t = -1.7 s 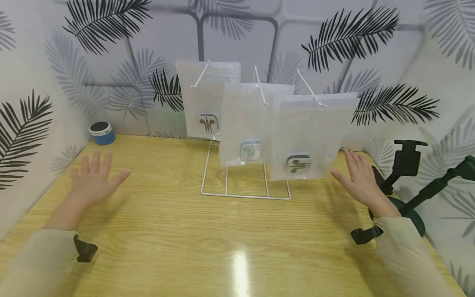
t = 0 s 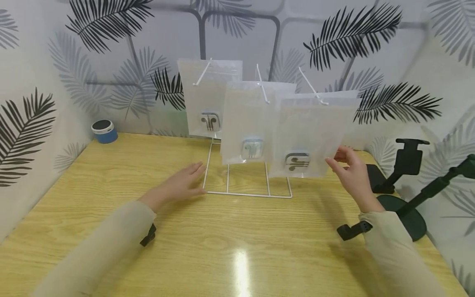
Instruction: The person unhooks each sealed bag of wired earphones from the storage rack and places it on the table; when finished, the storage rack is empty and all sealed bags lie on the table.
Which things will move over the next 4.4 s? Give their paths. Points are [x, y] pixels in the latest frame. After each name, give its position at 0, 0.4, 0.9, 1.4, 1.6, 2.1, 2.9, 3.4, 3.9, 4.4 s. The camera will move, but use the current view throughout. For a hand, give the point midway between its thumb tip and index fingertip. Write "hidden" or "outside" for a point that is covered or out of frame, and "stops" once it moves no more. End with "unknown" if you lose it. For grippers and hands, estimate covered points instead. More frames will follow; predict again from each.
clear sealed bag of black earphones: [312, 138] [312, 138] [312, 138] [312, 140] [313, 141] [315, 142] [320, 148] [325, 159] [339, 178] [367, 177]
right hand: [323, 153] [319, 152] [318, 152] [320, 154] [319, 155] [322, 156] [329, 162] [335, 170] [352, 188] [377, 191]

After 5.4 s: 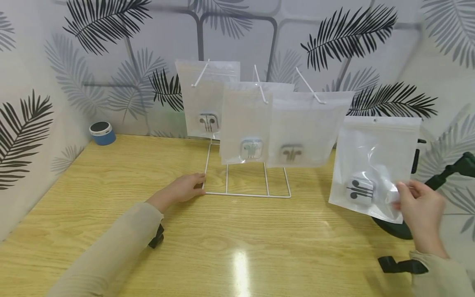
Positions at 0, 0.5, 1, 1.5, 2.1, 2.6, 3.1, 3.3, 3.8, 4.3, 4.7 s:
clear sealed bag of black earphones: [375, 168] [361, 169] [347, 169] [334, 176] [325, 180] [323, 178] stops
right hand: [386, 180] [375, 175] [360, 174] [346, 176] [338, 181] [335, 180] [335, 180] [335, 180] [339, 172] [345, 153] [340, 140]

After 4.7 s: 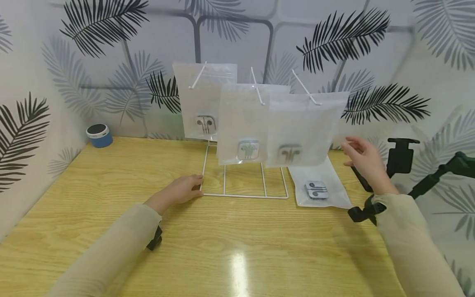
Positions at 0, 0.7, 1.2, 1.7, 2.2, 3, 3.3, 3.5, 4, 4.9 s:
frosted sealed bag of dark earphones: [304, 130] [304, 130] [304, 130] [304, 132] [307, 136] [314, 143] [316, 148] [318, 149] [320, 151] [328, 171]
right hand: [336, 141] [319, 132] [318, 136] [319, 139] [323, 142] [331, 149] [334, 152] [336, 153] [339, 155] [349, 174]

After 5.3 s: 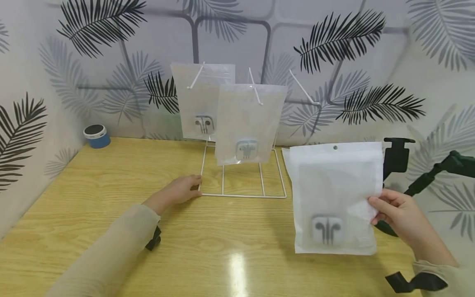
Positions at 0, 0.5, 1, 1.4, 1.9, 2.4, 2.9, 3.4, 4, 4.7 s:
frosted sealed bag of dark earphones: [335, 199] [341, 234] [341, 249] [343, 257] [341, 253] [338, 253] [332, 254] stops
right hand: [358, 195] [361, 223] [361, 235] [361, 242] [356, 242] [357, 241] [360, 223] [331, 186] [291, 148] [272, 130]

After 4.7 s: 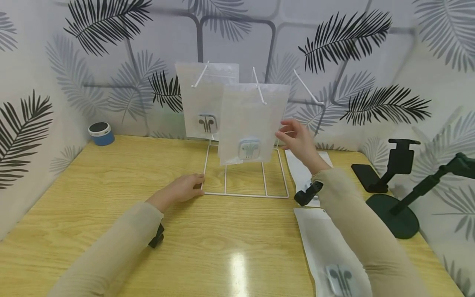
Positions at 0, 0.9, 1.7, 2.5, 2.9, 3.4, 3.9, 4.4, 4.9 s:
sealed bag of light blue earphones: [251, 124] [254, 123] [255, 128] [259, 135] [260, 139] [262, 146] [263, 150] [264, 166] [262, 196]
right hand: [276, 130] [271, 130] [271, 131] [276, 137] [278, 142] [282, 148] [283, 153] [285, 166] [287, 193]

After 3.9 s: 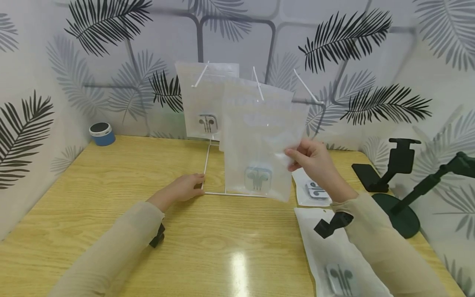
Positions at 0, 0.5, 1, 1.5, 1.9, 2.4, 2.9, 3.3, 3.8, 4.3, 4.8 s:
sealed bag of light blue earphones: [263, 150] [264, 165] [262, 196] [268, 214] [274, 223] [268, 236] [269, 240] [267, 246] [267, 249] stops
right hand: [283, 152] [285, 166] [287, 192] [290, 206] [292, 210] [288, 220] [290, 216] [290, 222] stops

